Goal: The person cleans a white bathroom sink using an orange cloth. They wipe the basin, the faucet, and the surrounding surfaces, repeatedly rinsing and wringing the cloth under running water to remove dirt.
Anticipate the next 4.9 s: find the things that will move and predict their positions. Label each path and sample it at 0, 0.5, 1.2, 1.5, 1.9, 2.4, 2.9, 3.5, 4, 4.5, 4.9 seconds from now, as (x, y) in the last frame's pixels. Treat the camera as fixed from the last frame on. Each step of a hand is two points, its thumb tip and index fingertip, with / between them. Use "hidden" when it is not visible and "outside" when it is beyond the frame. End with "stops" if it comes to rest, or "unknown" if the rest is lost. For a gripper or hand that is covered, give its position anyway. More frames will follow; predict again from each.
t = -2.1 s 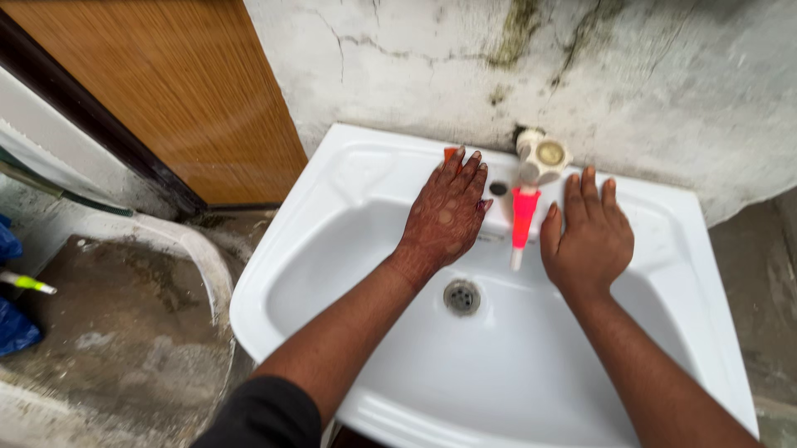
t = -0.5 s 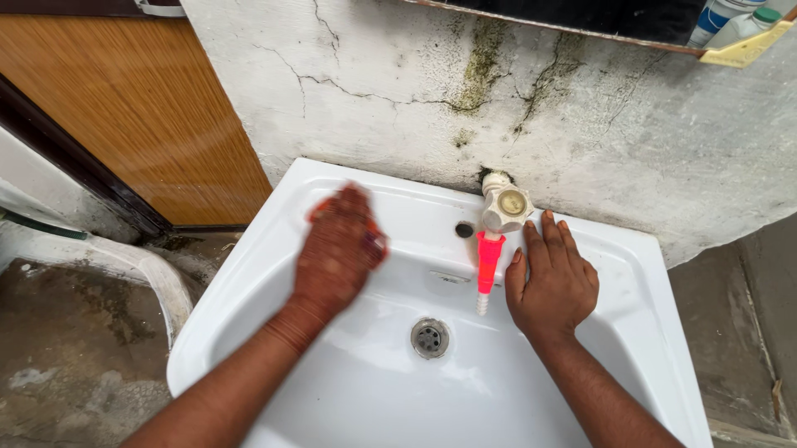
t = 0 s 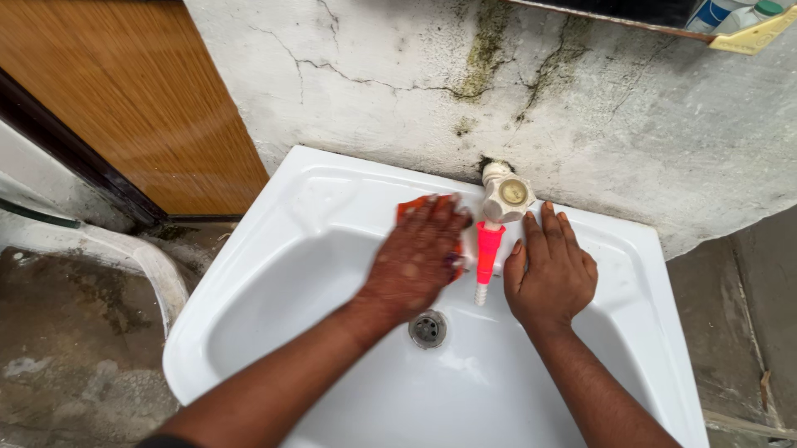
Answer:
orange cloth: (426, 218) (401, 204) (393, 206) (389, 193) (446, 203) (315, 190) (302, 171) (311, 201) (261, 291) (248, 289) (278, 246)
left hand: (455, 258)/(453, 209) (428, 227)/(413, 187) (421, 208)/(407, 169) (430, 220)/(422, 207) (474, 250)/(472, 212) (333, 212)/(318, 176) (331, 194)/(309, 160) (319, 263)/(298, 162) (275, 309)/(232, 246) (257, 320)/(214, 269) (311, 281)/(271, 243)

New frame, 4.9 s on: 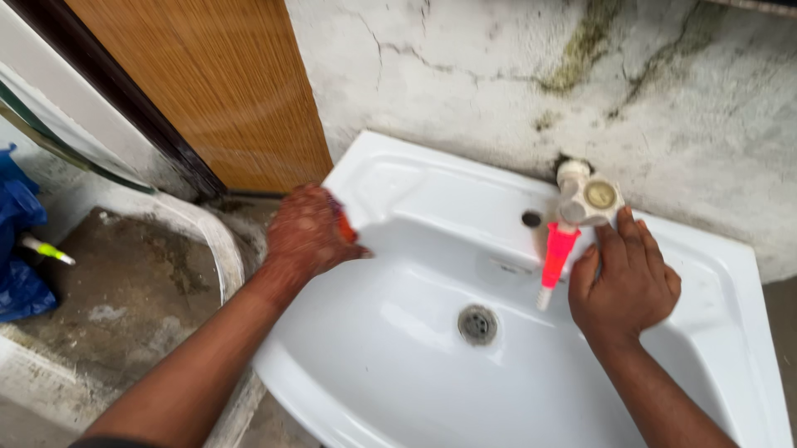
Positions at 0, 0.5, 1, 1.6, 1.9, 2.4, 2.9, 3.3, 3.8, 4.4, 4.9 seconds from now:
orange cloth: (341, 224) (313, 273) (377, 189) (367, 181) (268, 282) (357, 299) (345, 351) (379, 345) (387, 324) (348, 313) (328, 323)
left hand: (370, 262)/(335, 221) (321, 287)/(295, 231) (415, 219)/(420, 169) (395, 216)/(391, 166) (293, 344)/(302, 280) (359, 357)/(378, 328) (393, 414)/(380, 416) (410, 330)/(411, 318) (383, 206)/(392, 188) (340, 189)/(356, 181) (353, 195)/(366, 190)
right hand: (595, 247)/(601, 231) (599, 247)/(605, 227) (593, 247)/(601, 227) (597, 251)/(602, 229) (600, 250)/(605, 233) (595, 250)/(601, 227) (594, 250)/(599, 229) (593, 253)/(599, 232) (443, 359)/(428, 325) (352, 334)/(347, 318) (337, 359)/(308, 330)

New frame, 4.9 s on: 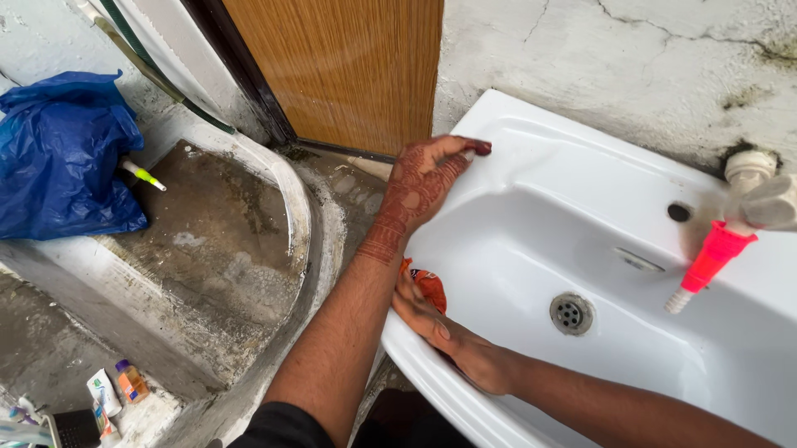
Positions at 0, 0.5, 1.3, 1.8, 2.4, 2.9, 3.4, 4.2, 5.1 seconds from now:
orange cloth: (425, 289) (454, 280) (421, 301) (492, 246) (553, 313) (418, 368) (542, 370) hidden hidden
left hand: (467, 155)/(481, 152) (467, 169)/(479, 159) (470, 166)/(481, 157) (510, 169)/(509, 161) (564, 174)/(552, 168) (574, 177)/(565, 171) (588, 179)/(574, 118) (598, 191)/(580, 128) (597, 191)/(583, 126)
right hand: (442, 328)/(400, 292) (433, 282)/(437, 235) (437, 318)/(427, 296) (480, 262)/(489, 257) (548, 314)/(556, 321) (414, 338)/(406, 336) (524, 421)/(526, 407) (445, 312)/(452, 314) (465, 286)/(465, 276)

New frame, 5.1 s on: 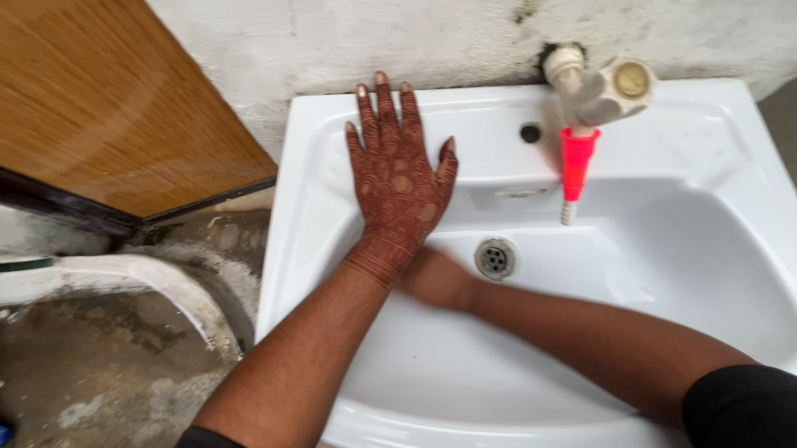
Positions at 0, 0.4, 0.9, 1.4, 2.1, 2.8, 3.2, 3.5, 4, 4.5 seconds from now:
orange cloth: hidden (592, 225) (485, 232) (653, 307) (564, 287) (545, 260) (509, 250) (534, 254) (458, 305) (404, 337)
left hand: (449, 144)/(403, 88) (447, 144)/(401, 89) (454, 143)/(407, 87) (451, 145)/(406, 88) (525, 201)/(525, 191) (518, 234)/(525, 231) (515, 244)/(521, 241) (495, 249)/(497, 231) (475, 242)/(465, 220) (436, 138)/(425, 131)
right hand: (388, 287)/(384, 275) (598, 249)/(596, 233) (520, 243)/(513, 240) (657, 330)/(654, 327) (568, 274)/(566, 258) (576, 261)/(552, 255) (551, 284)/(531, 257) (551, 279)/(554, 270) (480, 333)/(456, 297) (462, 377)/(420, 342)

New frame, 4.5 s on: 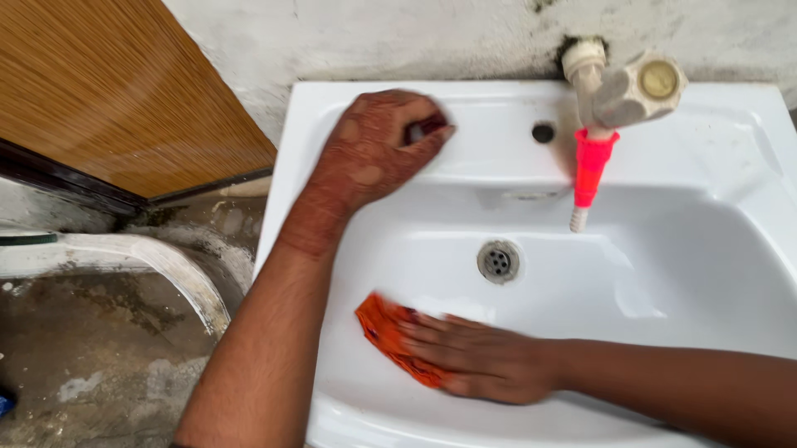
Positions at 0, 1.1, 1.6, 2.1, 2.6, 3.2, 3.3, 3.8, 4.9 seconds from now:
orange cloth: (398, 339) (411, 322) (584, 306) (425, 301) (390, 312) (480, 266) (450, 194) (347, 167) (349, 181)
left hand: (445, 132)/(434, 125) (412, 142)/(382, 143) (422, 139)/(388, 140) (428, 117)/(395, 125) (458, 152)/(415, 81) (356, 87)/(303, 85) (352, 86)/(304, 89) (361, 85)/(301, 78) (350, 80)/(322, 50)
right hand: (455, 385)/(415, 344) (437, 364)/(409, 314) (608, 354)/(585, 298) (463, 350)/(429, 327) (399, 366)/(372, 309) (517, 284)/(493, 259) (485, 223)/(464, 187) (315, 284)/(321, 223) (382, 216)/(353, 174)

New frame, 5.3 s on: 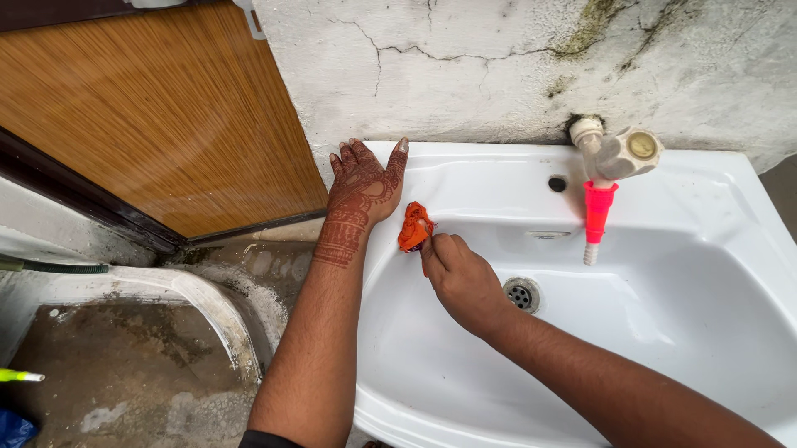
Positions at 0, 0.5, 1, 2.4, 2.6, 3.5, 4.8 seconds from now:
orange cloth: (415, 228) (417, 259) (363, 339) (393, 370) (549, 385) (569, 303) (583, 291)
left hand: (404, 145)/(351, 142) (400, 137)/(357, 142) (395, 135)/(360, 144) (406, 142)/(355, 138) (409, 146)/(353, 139) (522, 176)/(515, 133) (708, 164)/(637, 126)
right hand: (434, 263)/(428, 245) (433, 271)/(428, 257) (363, 355)/(351, 325) (407, 371)/(397, 365) (553, 381)/(549, 379) (565, 286)/(546, 284) (572, 262)/(552, 275)

